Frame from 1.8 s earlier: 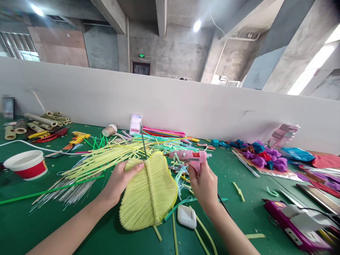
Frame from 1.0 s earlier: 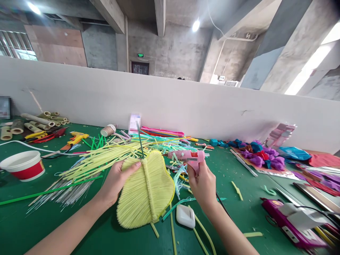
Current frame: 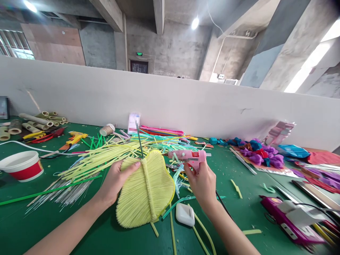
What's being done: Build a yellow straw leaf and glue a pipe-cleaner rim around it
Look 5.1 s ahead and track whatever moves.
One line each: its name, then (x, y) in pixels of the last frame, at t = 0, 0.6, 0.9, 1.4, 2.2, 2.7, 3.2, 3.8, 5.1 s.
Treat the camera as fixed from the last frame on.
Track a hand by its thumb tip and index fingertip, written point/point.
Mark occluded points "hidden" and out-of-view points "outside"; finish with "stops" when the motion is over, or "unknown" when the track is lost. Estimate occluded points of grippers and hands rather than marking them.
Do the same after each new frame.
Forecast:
yellow pipe-cleaner leaf: (146, 191) (145, 188) (145, 188) (145, 188) (143, 187) (143, 186) (143, 186) stops
left hand: (141, 163)/(143, 163) (140, 162)/(142, 161) (140, 162)/(141, 161) (140, 163)/(141, 161) (138, 161)/(140, 158) (138, 161)/(140, 158) (138, 161)/(139, 158) stops

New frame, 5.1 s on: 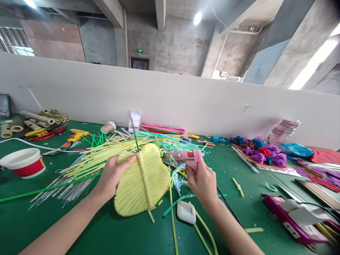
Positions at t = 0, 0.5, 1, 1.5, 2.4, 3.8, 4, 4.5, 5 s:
left hand: (137, 157)/(138, 156) (136, 156)/(136, 155) (136, 155)/(135, 156) (134, 154)/(135, 153) (134, 153)/(135, 153) (133, 152)/(133, 150) (132, 151)/(132, 150) (130, 151)/(130, 150) (129, 150)/(129, 149)

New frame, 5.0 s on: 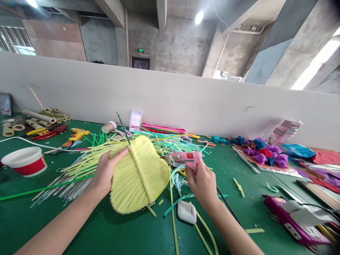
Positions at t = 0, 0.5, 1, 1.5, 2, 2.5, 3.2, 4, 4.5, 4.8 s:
yellow pipe-cleaner leaf: (139, 176) (138, 175) (138, 174) (137, 173) (137, 172) (137, 173) (136, 172) (135, 171) stops
left hand: (130, 149)/(130, 149) (128, 149)/(128, 149) (127, 148)/(127, 148) (125, 147)/(125, 147) (125, 147)/(125, 147) (125, 147)/(125, 147) (125, 146)/(125, 146) (123, 146)/(122, 146) stops

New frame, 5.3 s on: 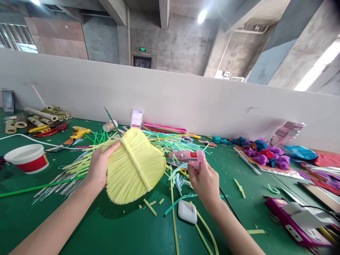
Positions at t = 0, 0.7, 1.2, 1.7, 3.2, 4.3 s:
yellow pipe-cleaner leaf: (134, 166) (134, 166) (133, 165) (132, 164) (130, 162) (130, 161)
pink hot glue gun: (191, 157) (191, 158) (190, 158) (189, 158) (187, 159) (185, 163)
left hand: (123, 143)/(122, 143) (121, 143)/(120, 143) (120, 142)/(119, 143) (119, 142)/(118, 142) (117, 141)/(115, 141) (116, 140)/(115, 141)
right hand: (192, 164)/(193, 157) (192, 164)/(194, 155) (193, 165)/(194, 156) (193, 165)/(193, 159) (192, 167)/(191, 159) (190, 168)/(188, 164)

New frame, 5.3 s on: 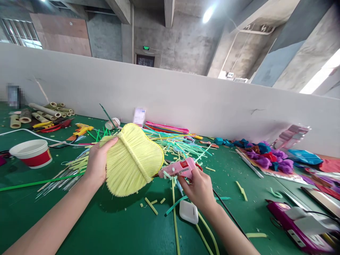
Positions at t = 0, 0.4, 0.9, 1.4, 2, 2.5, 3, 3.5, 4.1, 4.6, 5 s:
yellow pipe-cleaner leaf: (133, 159) (133, 159) (133, 160) (133, 159) (133, 159) (133, 160) (133, 160) (133, 160) (134, 161) (139, 176) (142, 199)
pink hot glue gun: (181, 169) (180, 168) (182, 167) (184, 166) (185, 164) (187, 164) (188, 162) (189, 162) (190, 161) (203, 153) (210, 151)
left hand: (120, 139)/(119, 140) (120, 139)/(119, 140) (121, 139)/(119, 139) (121, 139)/(119, 139) (121, 138)/(119, 139) (120, 139)/(119, 139) (121, 139)/(119, 139) (121, 139)/(119, 140) (121, 140)/(120, 140) (132, 146)/(132, 148) (146, 161)/(142, 162)
right hand: (183, 173)/(182, 168) (183, 174)/(182, 166) (185, 172)/(184, 169) (186, 171)/(185, 161) (188, 171)/(187, 165) (189, 170)/(188, 162) (191, 168)/(190, 164) (191, 168)/(191, 163) (191, 166)/(193, 161) (191, 160)/(202, 158) (205, 157)/(209, 161)

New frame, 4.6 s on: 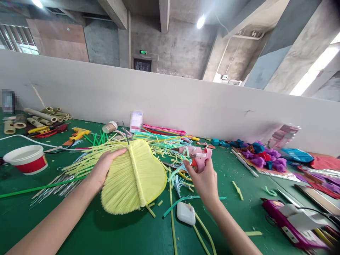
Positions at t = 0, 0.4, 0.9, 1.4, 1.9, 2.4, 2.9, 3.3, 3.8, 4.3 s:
yellow pipe-cleaner leaf: (135, 178) (138, 201) (138, 199) (131, 203) (124, 210) (123, 209) (124, 209) (124, 201) stops
pink hot glue gun: (198, 154) (205, 152) (218, 165) (213, 164) (213, 167) stops
left hand: (128, 149)/(128, 151) (143, 163)/(138, 165) (143, 164)/(139, 165) (136, 165)/(133, 167) (122, 186)/(125, 187) (122, 182)/(123, 187) (122, 177)/(124, 179) stops
right hand: (186, 161)/(197, 158) (200, 158)/(204, 161) (218, 168)/(228, 171) (210, 161)/(224, 164) (141, 150)/(141, 147) (135, 139)/(137, 137) (155, 142)/(157, 142) unknown

